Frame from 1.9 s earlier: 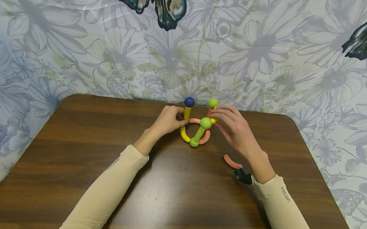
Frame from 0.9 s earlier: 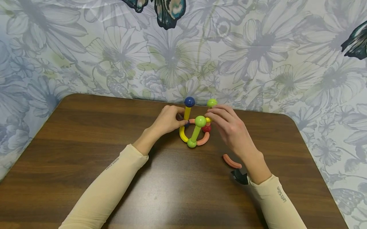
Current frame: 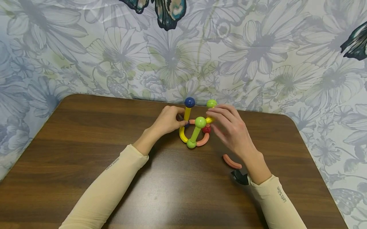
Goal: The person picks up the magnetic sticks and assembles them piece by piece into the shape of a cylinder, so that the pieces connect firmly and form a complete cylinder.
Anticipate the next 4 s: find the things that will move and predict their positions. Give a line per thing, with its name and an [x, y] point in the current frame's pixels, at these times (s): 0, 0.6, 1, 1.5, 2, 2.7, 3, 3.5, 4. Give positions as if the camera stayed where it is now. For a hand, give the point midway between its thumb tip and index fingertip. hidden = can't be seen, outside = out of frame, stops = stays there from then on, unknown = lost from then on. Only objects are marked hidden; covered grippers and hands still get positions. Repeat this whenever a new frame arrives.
yellow curved magnetic stick: [212, 117] [213, 115] [213, 115] [213, 116] [209, 119] [208, 124] [208, 126] [208, 125] [209, 128]
pink curved magnetic stick: hidden [244, 136] [244, 136] [245, 138] [244, 138] [230, 121] [223, 110] [215, 103] [212, 103]
right hand: [204, 119] [223, 122] [236, 132] [239, 138] [239, 139] [224, 122] [217, 110] [208, 102] [206, 103]

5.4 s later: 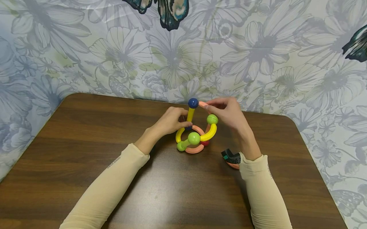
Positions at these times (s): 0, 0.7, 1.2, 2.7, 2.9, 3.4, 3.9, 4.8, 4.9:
yellow curved magnetic stick: [210, 134] [212, 134] [212, 134] [219, 133] [218, 133] [218, 134] [215, 136] [207, 132] [205, 131]
left hand: [187, 122] [187, 123] [187, 122] [189, 147] [196, 151] [197, 151] [193, 149] [185, 139] [184, 139]
right hand: [200, 107] [201, 106] [206, 122] [201, 140] stops

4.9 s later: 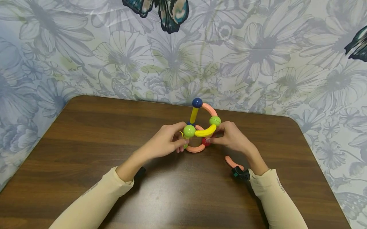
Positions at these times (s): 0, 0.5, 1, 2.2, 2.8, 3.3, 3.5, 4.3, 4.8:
yellow curved magnetic stick: [206, 132] [202, 129] [201, 127] [208, 124] stops
pink curved magnetic stick: [233, 164] [233, 164] [233, 164] [233, 164] [234, 165] [221, 175] [213, 176] [203, 167] [206, 169]
left hand: [185, 140] [184, 135] [184, 135] [191, 159] [227, 171] [219, 172] [214, 173] [198, 165] [203, 170]
right hand: [202, 139] [202, 141] [202, 141] [207, 133] [210, 132] [207, 132] stops

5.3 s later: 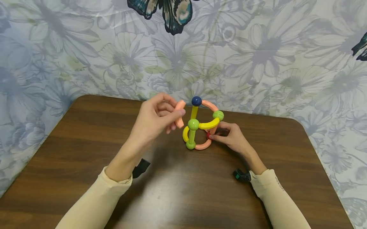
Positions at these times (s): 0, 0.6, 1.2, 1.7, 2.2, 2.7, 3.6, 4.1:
pink curved magnetic stick: [179, 114] [182, 113] [184, 110] [186, 108] [186, 109] stops
left hand: [178, 112] [181, 109] [184, 105] [184, 102] [187, 100] [191, 102] [187, 115] [186, 121]
right hand: [205, 135] [206, 135] [205, 135] [205, 134] [214, 111] [206, 108] [225, 118] [188, 141]

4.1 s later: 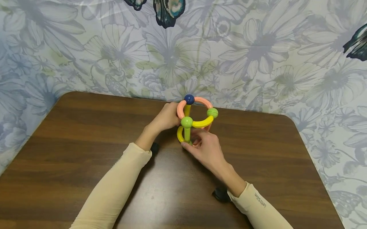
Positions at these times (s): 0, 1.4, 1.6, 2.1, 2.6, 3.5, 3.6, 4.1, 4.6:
yellow curved magnetic stick: [204, 123] [213, 112] [214, 110] [215, 110] [215, 110] [214, 112] [214, 112] [213, 113] [210, 115]
pink curved magnetic stick: [204, 101] [196, 95] [195, 95] [195, 95] [195, 94] [197, 95] stops
pink curved magnetic stick: [180, 109] [186, 114] [189, 115] [190, 115] [190, 114] [187, 114] [187, 114] [185, 112] [183, 111]
right hand: [181, 140] [192, 138] [194, 136] [196, 135] [210, 123] [202, 118] [202, 118] [200, 119] [200, 124]

